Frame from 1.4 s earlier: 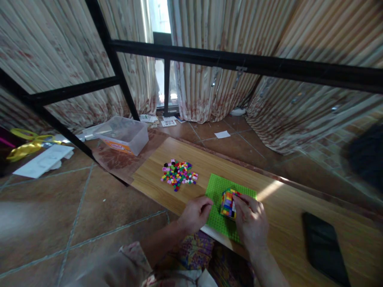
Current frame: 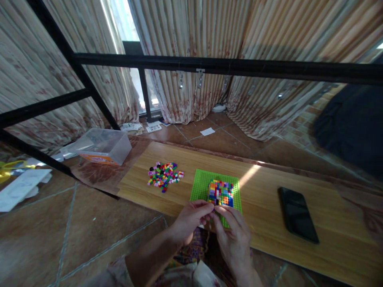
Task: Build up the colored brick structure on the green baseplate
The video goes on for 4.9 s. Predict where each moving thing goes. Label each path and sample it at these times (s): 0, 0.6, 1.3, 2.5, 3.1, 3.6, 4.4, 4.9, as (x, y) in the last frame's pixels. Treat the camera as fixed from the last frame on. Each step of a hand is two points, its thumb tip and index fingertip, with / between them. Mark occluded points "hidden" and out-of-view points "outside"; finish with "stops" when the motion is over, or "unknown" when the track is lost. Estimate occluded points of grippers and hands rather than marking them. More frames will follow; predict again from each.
small light pink brick: (181, 173) (181, 173) (181, 173) (181, 173) (186, 178) (190, 182) stops
left hand: (215, 205)/(213, 210) (202, 198)/(205, 199) (201, 202)/(204, 205) (172, 172)/(176, 171) (186, 179)/(187, 178) (188, 179)/(188, 180) (209, 202)/(211, 196) (216, 212)/(215, 217)
right hand: (215, 216)/(214, 209) (225, 190)/(223, 190) (222, 186)/(220, 187) (234, 198)/(235, 195) (240, 209)/(238, 207) (238, 212)/(235, 209) (213, 208)/(209, 202) (217, 214)/(215, 213)

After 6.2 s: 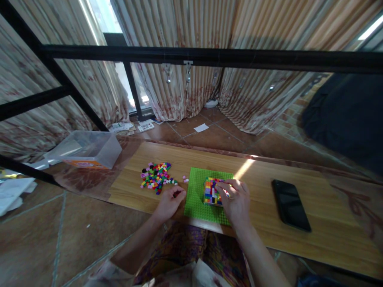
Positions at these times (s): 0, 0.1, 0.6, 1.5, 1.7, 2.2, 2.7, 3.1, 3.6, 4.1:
small magenta brick: hidden hidden hidden hidden hidden hidden (212, 210) (221, 206) (220, 186) (216, 184)
left hand: (185, 192)/(185, 197) (185, 192)/(186, 197) (187, 193)/(187, 197) (186, 195)/(187, 198) (186, 194)/(187, 198) (196, 202)/(193, 208) (215, 212)/(211, 220) (198, 200)/(200, 203) (182, 193)/(184, 191) (182, 193)/(184, 191)
right hand: (219, 186)/(216, 186) (218, 186)/(216, 186) (219, 187)/(218, 184) (218, 193)/(214, 185) (217, 192)/(213, 186) (222, 202)/(217, 193) (215, 217)/(211, 210) (224, 211)/(221, 203) (223, 187)/(221, 187) (219, 184)/(219, 185)

